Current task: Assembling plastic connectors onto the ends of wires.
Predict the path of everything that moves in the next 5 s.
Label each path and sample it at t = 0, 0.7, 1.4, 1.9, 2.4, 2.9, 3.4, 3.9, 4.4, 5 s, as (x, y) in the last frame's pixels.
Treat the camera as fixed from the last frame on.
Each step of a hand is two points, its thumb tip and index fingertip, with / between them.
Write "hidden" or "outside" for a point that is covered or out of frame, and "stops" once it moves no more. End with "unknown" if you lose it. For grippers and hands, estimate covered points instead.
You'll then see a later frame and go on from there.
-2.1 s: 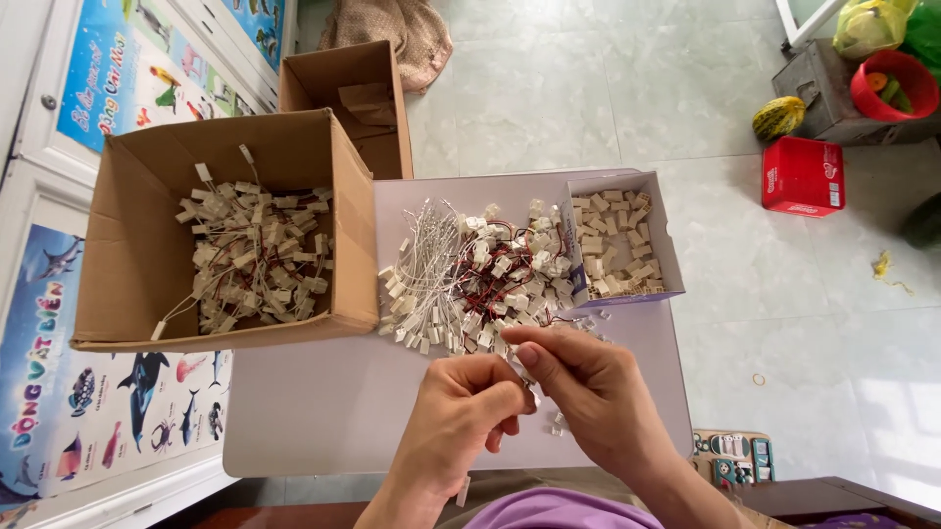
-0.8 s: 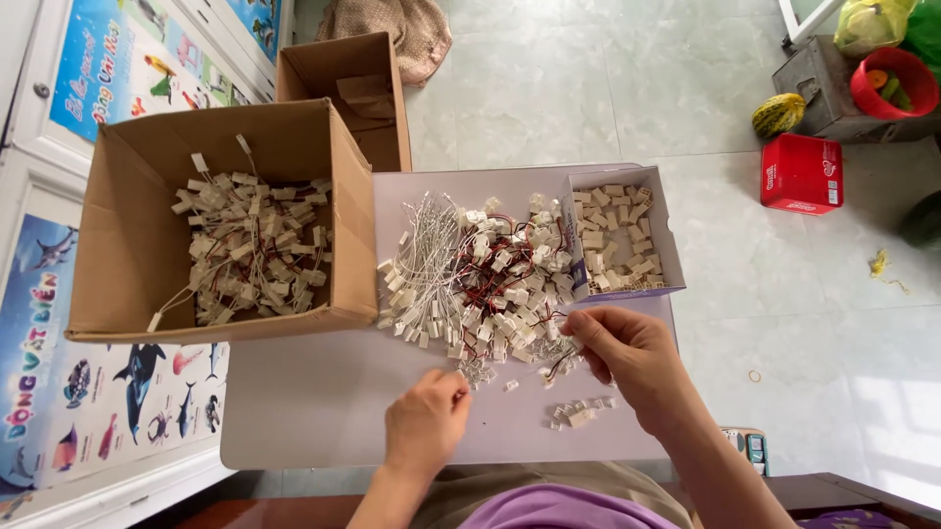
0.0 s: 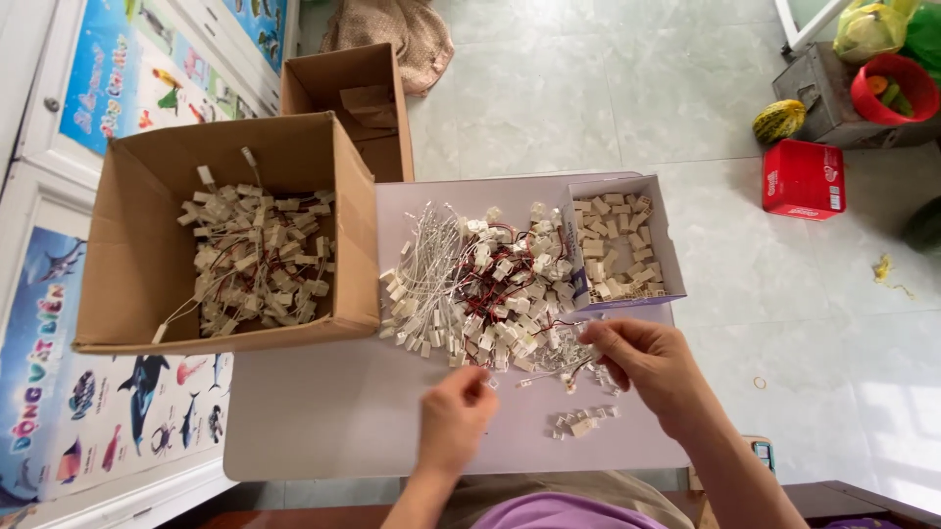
wire harness with white connectors: (575, 360) (549, 364) (485, 334) hidden hidden hidden hidden hidden hidden hidden
handful of beige connector housings: hidden hidden hidden hidden hidden (651, 229) hidden hidden hidden (602, 351)
red and black wire with white plug: hidden hidden hidden hidden hidden (527, 330) (530, 334) (537, 353) (535, 362) (545, 389)
left hand: (492, 390)/(487, 384) (544, 369)/(541, 350) (444, 349)/(454, 324) (408, 297)/(402, 290) (536, 332)/(528, 331) (526, 318)/(529, 323) (519, 319)/(531, 317) (535, 344)/(545, 354) (539, 366)/(546, 377) (531, 390)/(546, 413)
right hand: (594, 326)/(579, 343) (565, 338)/(565, 349) (563, 327)/(550, 334) (577, 269)/(605, 269) (593, 258)/(596, 262) (663, 196)/(651, 198) (533, 353)/(528, 372) (571, 334)/(545, 339) (562, 333)/(535, 336) (548, 356)/(527, 362)

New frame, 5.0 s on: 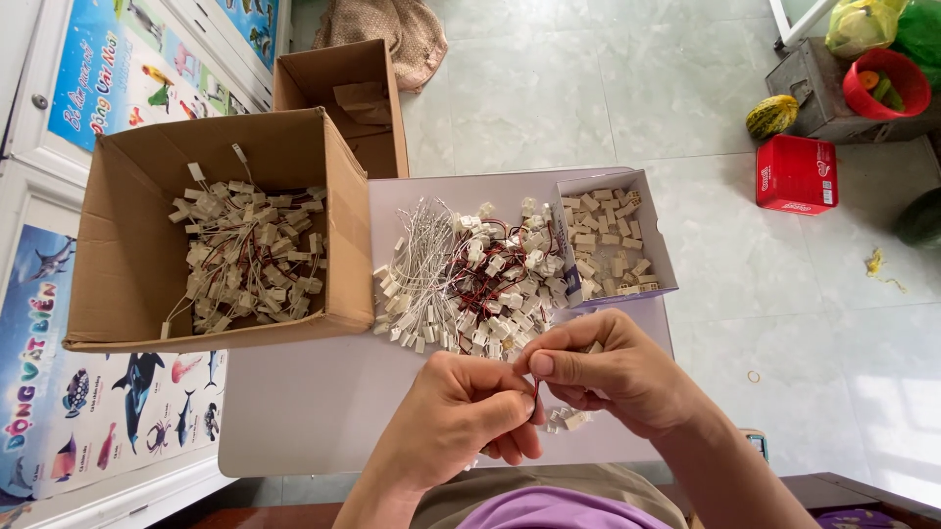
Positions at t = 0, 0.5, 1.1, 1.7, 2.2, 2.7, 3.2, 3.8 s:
handful of beige connector housings: (593, 351) (591, 351) (566, 388) (541, 368) (552, 389) (548, 368) (562, 361) (574, 361)
red and black wire with white plug: (535, 391) (525, 367) (507, 364) (506, 446) (478, 421) (486, 398) (488, 447) (511, 389)
beige connector housing: hidden hidden hidden (535, 345) (514, 359) (511, 358) (536, 369) (530, 369)
left hand: (521, 392)/(537, 415) (517, 374)/(532, 379) (500, 369)/(515, 388) (515, 384)/(533, 403) (486, 371)/(503, 386) (487, 378)/(505, 392) (498, 398)/(509, 416) (503, 394)/(512, 415)
right hand: (539, 357)/(518, 363) (542, 341)/(522, 355) (545, 332)/(517, 343) (551, 338)/(517, 326) (531, 351)/(501, 334) (528, 370)/(507, 347) (543, 380)/(549, 346) (536, 373)/(550, 361)

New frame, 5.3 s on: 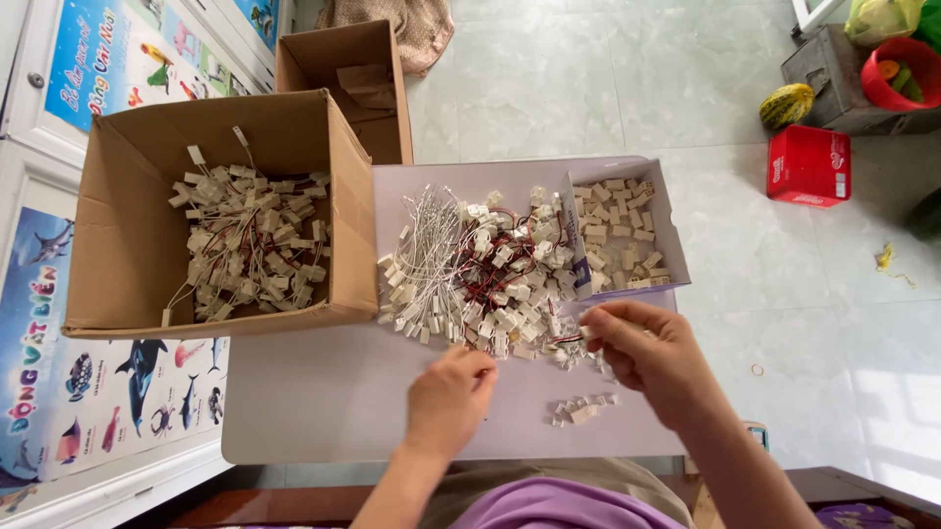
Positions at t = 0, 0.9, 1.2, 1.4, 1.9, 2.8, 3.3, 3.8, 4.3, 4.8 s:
handful of beige connector housings: hidden (584, 386) (591, 388) (595, 355) (591, 349) (523, 386) (541, 379) (562, 372) (581, 360) (602, 347)
red and black wire with white plug: (566, 341) (532, 403) (527, 396) (539, 374) (532, 365) (481, 431) (519, 429) (530, 428) (540, 445) (560, 409)
beige connector housing: (588, 332) (548, 378) (548, 373) (549, 360) (544, 352) (498, 388) (524, 407) (531, 408) (543, 423) (563, 387)
white wire with white plug: hidden hidden hidden hidden hidden (476, 342) (483, 344) (504, 356) (491, 391) (479, 460)
left hand: (493, 367)/(487, 363) (536, 361)/(538, 350) (540, 368)/(538, 351) (538, 374)/(536, 354) (541, 367)/(539, 347) (469, 333)/(476, 335) (443, 319)/(455, 316) (481, 344)/(501, 355) (471, 307)/(487, 310) (531, 395)/(547, 411)
right hand: (596, 314)/(581, 319) (553, 357)/(540, 366) (554, 355)/(547, 368) (564, 345)/(554, 350) (561, 337)/(560, 345) (492, 358)/(478, 374) (506, 366)/(507, 386) (512, 377)/(506, 393) (515, 403)/(511, 406) (545, 344)/(530, 354)

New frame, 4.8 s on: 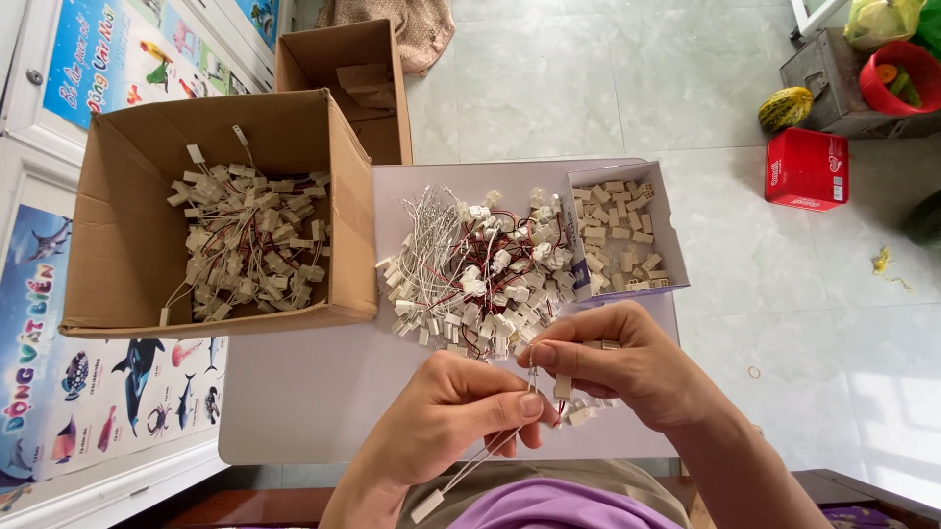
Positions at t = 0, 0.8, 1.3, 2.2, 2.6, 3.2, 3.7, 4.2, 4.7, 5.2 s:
handful of beige connector housings: (603, 347) (587, 367) (611, 359) (586, 380) (589, 375) (593, 368) (596, 362) hidden hidden hidden
red and black wire with white plug: (560, 408) (545, 386) (533, 384) (517, 386) (522, 373) (525, 376) (523, 373) (523, 370) (527, 364) (574, 380)
beige connector housing: (563, 386) (559, 358) (549, 366) (527, 376) (552, 358) (548, 360) (535, 358) (534, 363) (559, 359) (598, 361)
white wire with white plug: (478, 458) (539, 392) (442, 506) (466, 450) (476, 428) (499, 418) (394, 418) (461, 413) (519, 410) (528, 406)
left hand: (531, 394)/(547, 410) (529, 405)/(537, 424) (523, 393)/(528, 417) (515, 388)/(516, 407) (478, 365)/(512, 404) (506, 385)/(511, 384) (520, 382)/(511, 374) (522, 379)/(514, 367) (493, 410)/(488, 400) (489, 388)/(480, 381)
right hand: (545, 343)/(530, 353) (565, 314)/(548, 344) (551, 339)/(538, 352) (534, 350)/(524, 358) (563, 328)/(545, 351) (561, 324)/(542, 352) (548, 327)/(532, 352) (548, 329)/(532, 354) (577, 324)/(558, 349) (599, 328)/(587, 354)

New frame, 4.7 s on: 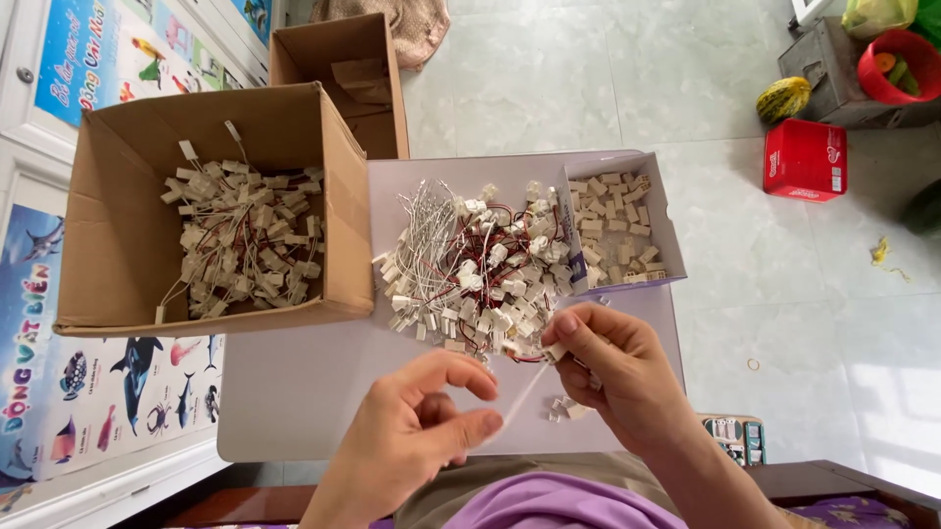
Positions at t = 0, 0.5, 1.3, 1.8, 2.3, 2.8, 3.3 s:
red and black wire with white plug: (523, 357) (571, 373) (553, 385) (530, 392) (509, 379) (518, 374) (277, 204)
beige connector housing: (556, 351) (594, 354) (562, 369) (539, 373) (540, 349) (540, 346) hidden
white wire with white plug: (516, 403) (526, 400) (520, 408) (505, 418) (494, 392) (425, 408) (161, 255)
left hand: (490, 403)/(485, 393) (487, 382)/(478, 376) (477, 370)/(470, 367) (515, 360)/(512, 335) (529, 373)/(525, 341) (531, 363)/(527, 337) (297, 212)/(286, 196)
right hand: (573, 317)/(554, 342) (596, 321)/(584, 347) (553, 341)/(544, 359) (529, 342)/(519, 360) (544, 321)/(551, 332) (546, 316)/(555, 333) (581, 294)/(550, 318)

